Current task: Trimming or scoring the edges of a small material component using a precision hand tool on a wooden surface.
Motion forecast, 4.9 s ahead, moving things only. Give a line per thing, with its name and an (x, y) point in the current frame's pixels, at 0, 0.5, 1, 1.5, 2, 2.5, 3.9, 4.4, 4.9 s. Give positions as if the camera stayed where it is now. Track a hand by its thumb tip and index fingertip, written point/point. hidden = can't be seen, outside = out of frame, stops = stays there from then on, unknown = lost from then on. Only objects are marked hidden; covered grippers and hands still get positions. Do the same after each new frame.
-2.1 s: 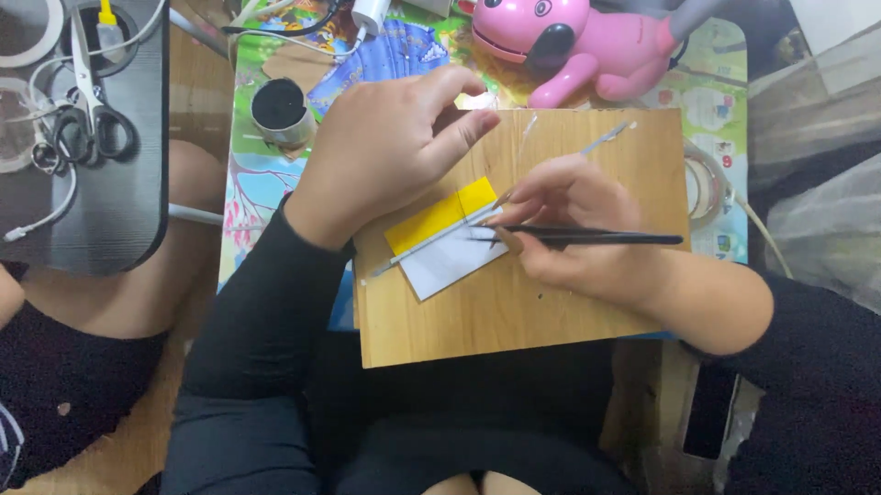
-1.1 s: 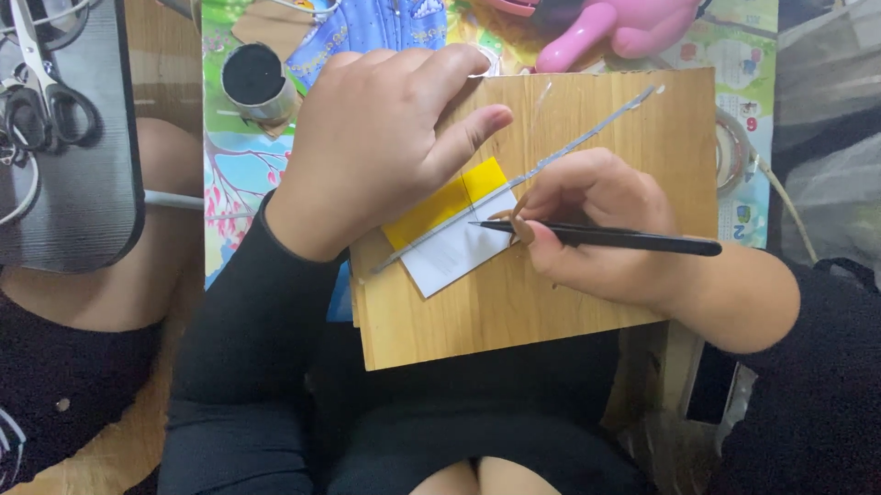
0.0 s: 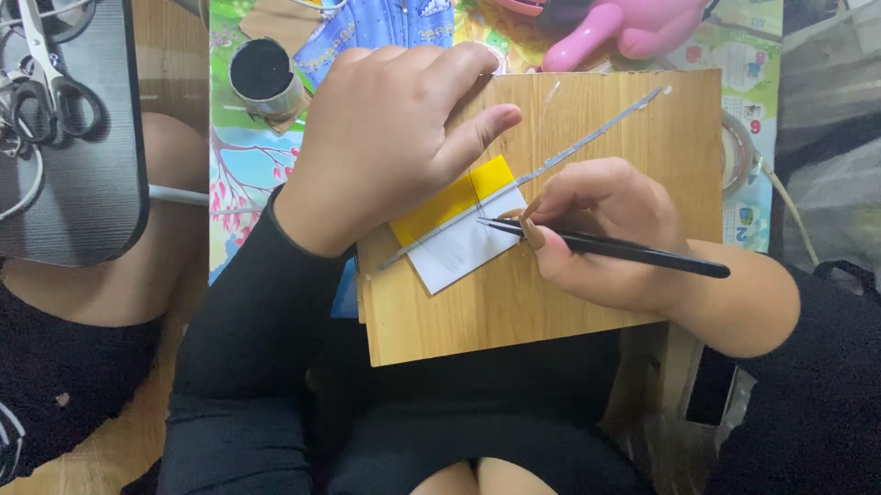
black precision tweezers: (606, 246) (603, 248) (613, 238) (615, 225) (599, 212) (596, 212) (614, 212) (625, 194) (625, 190)
left hand: (512, 111)/(475, 86) (510, 112)/(471, 90) (511, 111)/(473, 87) (493, 93)/(490, 38) (445, 125)/(481, 67) (417, 153)/(456, 103) (446, 209)/(456, 121) (444, 185)/(450, 117) (442, 183)/(448, 119)
right hand: (529, 236)/(546, 203) (527, 239)/(541, 205) (535, 223)/(558, 193) (536, 219)/(566, 184) (525, 220)/(545, 182) (524, 221)/(541, 183) (535, 211)/(557, 179) (554, 192)/(577, 151) (556, 193)/(577, 148)

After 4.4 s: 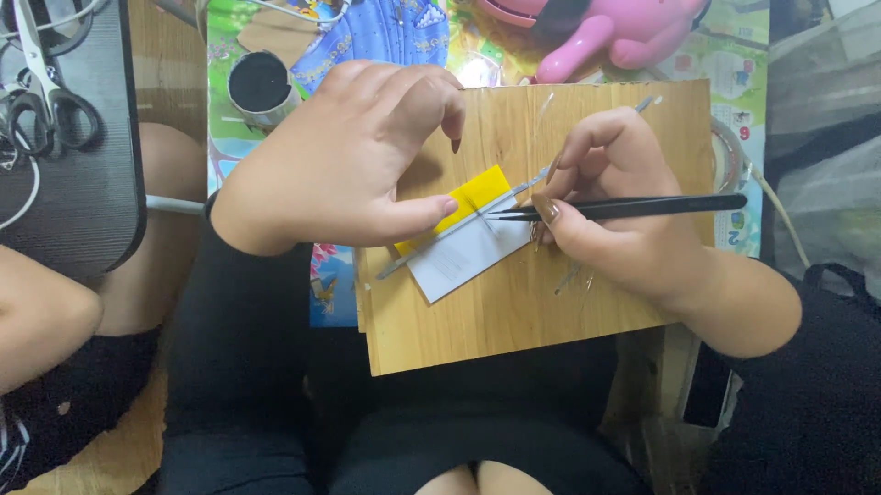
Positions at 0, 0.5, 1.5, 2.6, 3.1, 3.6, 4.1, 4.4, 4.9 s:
black precision tweezers: (618, 208) (618, 204) (578, 199) stops
left hand: (442, 201)/(447, 135) (440, 199)/(445, 137) (425, 176)/(443, 130) (427, 175)/(442, 134) (424, 174)/(440, 136) (422, 176)/(439, 136) (421, 181)/(439, 138) (448, 226)/(444, 141) (440, 223)/(442, 144)
right hand: (549, 206)/(571, 166) (551, 207)/(571, 164) (512, 224)/(538, 167) (508, 223)/(535, 165) (509, 223)/(537, 167) stops

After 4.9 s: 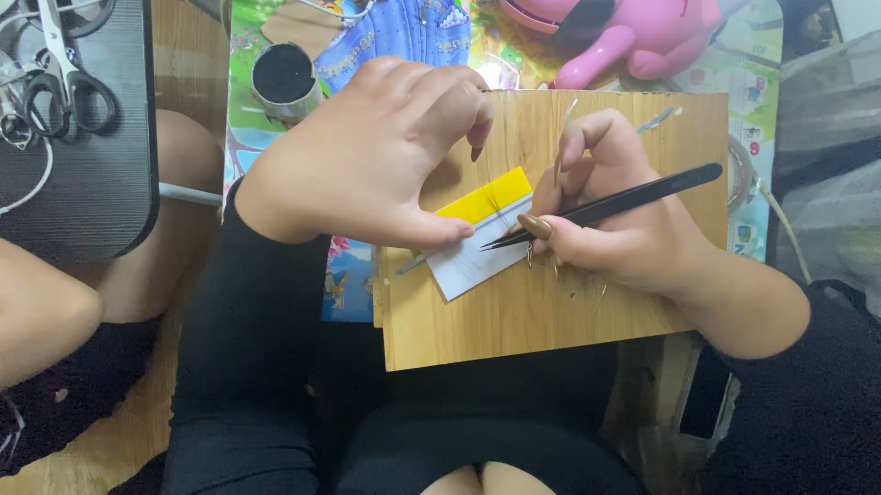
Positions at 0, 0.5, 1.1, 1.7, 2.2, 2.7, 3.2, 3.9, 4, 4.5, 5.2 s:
black precision tweezers: (603, 208) (596, 221) (636, 199) (635, 196) (637, 195) (639, 195) (637, 204) (645, 197) (644, 197) (644, 195) (649, 187)
left hand: (461, 222)/(469, 143) (456, 216)/(468, 143) (477, 216)/(474, 137) (482, 210)/(470, 136) (480, 209)/(471, 138) (479, 208)/(470, 136) (481, 208)/(472, 137) (482, 208)/(471, 138) (481, 207)/(472, 139) (480, 207)/(472, 139) (481, 190)/(471, 136)
right hand: (534, 227)/(567, 176) (524, 232)/(557, 188) (564, 198)/(604, 155) (563, 200)/(598, 158) (562, 201)/(596, 157) (562, 198)/(603, 156) (560, 205)/(600, 161) (567, 199)/(605, 158) (567, 199)/(604, 157) (569, 199)/(604, 154) (570, 192)/(613, 147)

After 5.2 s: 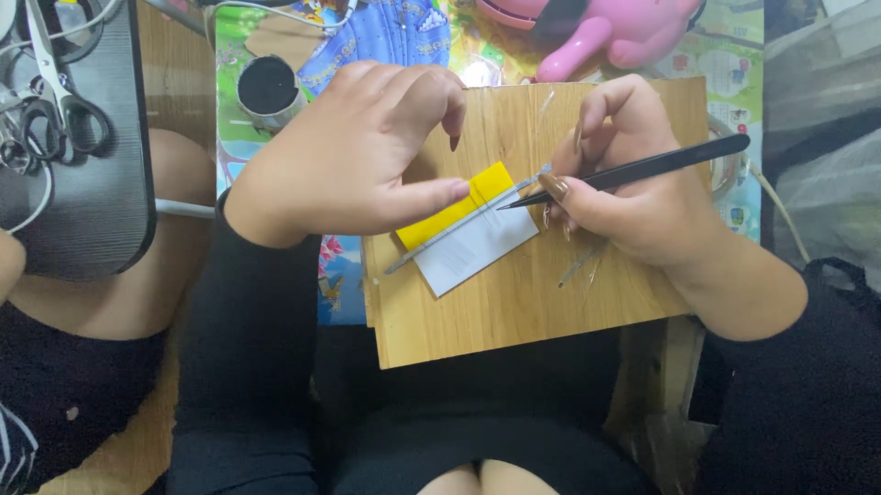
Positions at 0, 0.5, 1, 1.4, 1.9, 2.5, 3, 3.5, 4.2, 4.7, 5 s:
black precision tweezers: (624, 173) (606, 193) stops
left hand: (460, 187)/(447, 134) (453, 173)/(446, 132) (452, 175)/(447, 132) (452, 174)/(446, 133) (450, 177)/(444, 133) stops
right hand: (548, 183)/(586, 137) (534, 206)/(565, 160) (530, 215)/(559, 166) (531, 211)/(561, 165) (529, 210)/(561, 163) (534, 198)/(572, 156) stops

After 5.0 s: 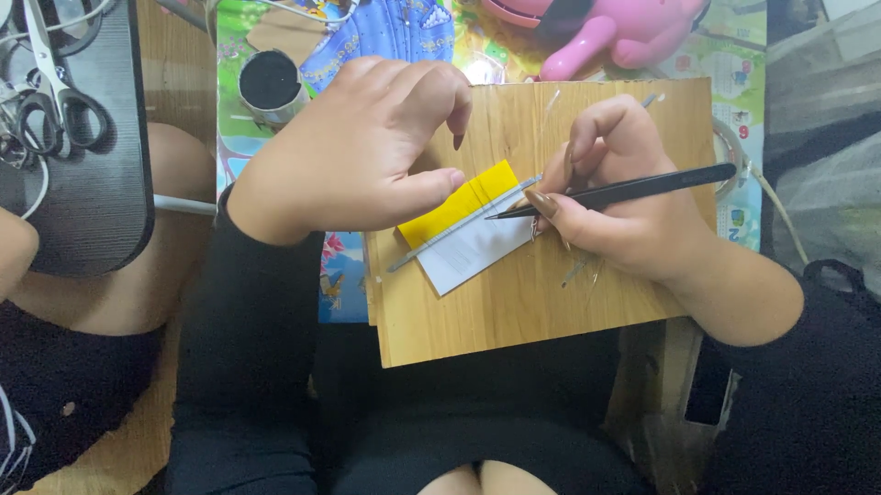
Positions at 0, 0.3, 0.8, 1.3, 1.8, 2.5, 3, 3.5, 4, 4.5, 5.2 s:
black precision tweezers: (611, 193) (609, 195) (609, 198) (617, 197) (594, 222) (588, 208) (587, 209) (587, 208) (608, 205) (609, 207) (597, 210)
left hand: (448, 172)/(448, 132) (448, 173)/(450, 131) (449, 171)/(451, 131) (445, 172)/(449, 129) (436, 171)/(448, 129) (435, 171)/(447, 133) (434, 174)/(447, 133) (457, 218)/(451, 138) (464, 203)/(454, 137) (462, 197)/(450, 135) (463, 172)/(449, 132)
right hand: (540, 202)/(574, 160) (536, 206)/(571, 163) (536, 209)/(566, 166) (543, 201)/(583, 163) (521, 226)/(557, 193) (520, 221)/(548, 181) (521, 222)/(552, 181) (521, 221)/(551, 183) (537, 206)/(579, 173) (537, 209)/(571, 172) (529, 218)/(566, 184)

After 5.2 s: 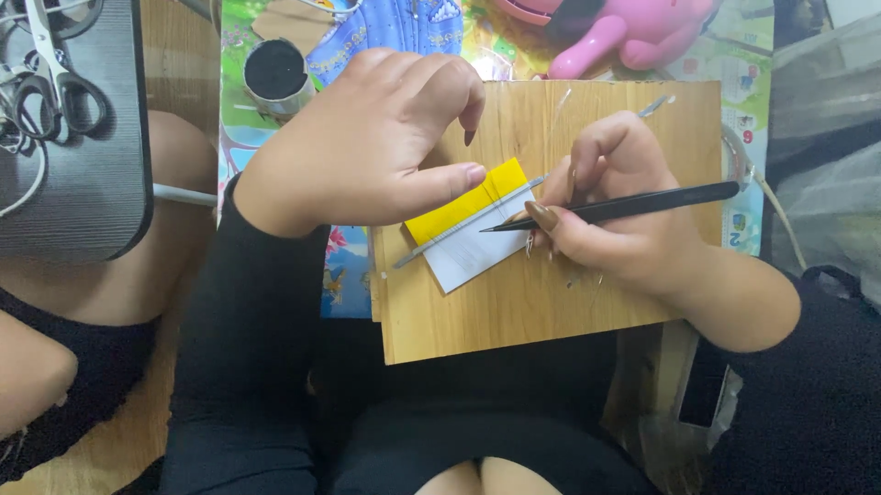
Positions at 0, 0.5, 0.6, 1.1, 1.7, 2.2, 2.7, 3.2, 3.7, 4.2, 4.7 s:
black precision tweezers: (610, 209) (599, 212) (598, 211) (598, 213) (597, 213) (626, 200) (628, 198) (626, 198) (629, 197) (634, 197) (622, 213)
left hand: (474, 168)/(461, 127) (471, 170)/(459, 126) (472, 171)/(460, 125) (467, 172)/(459, 129) (466, 219)/(460, 134) (480, 201)/(465, 132) (478, 198)/(462, 132) (476, 196)/(463, 131) stops
right hand: (540, 215)/(579, 183) (528, 219)/(564, 186) (529, 219)/(565, 184) (527, 219)/(562, 188) (528, 220)/(566, 186) (555, 199)/(593, 166) (559, 197)/(591, 164) (557, 197)/(591, 164) (556, 195)/(596, 162) (561, 195)/(600, 160) (544, 221)/(588, 174)

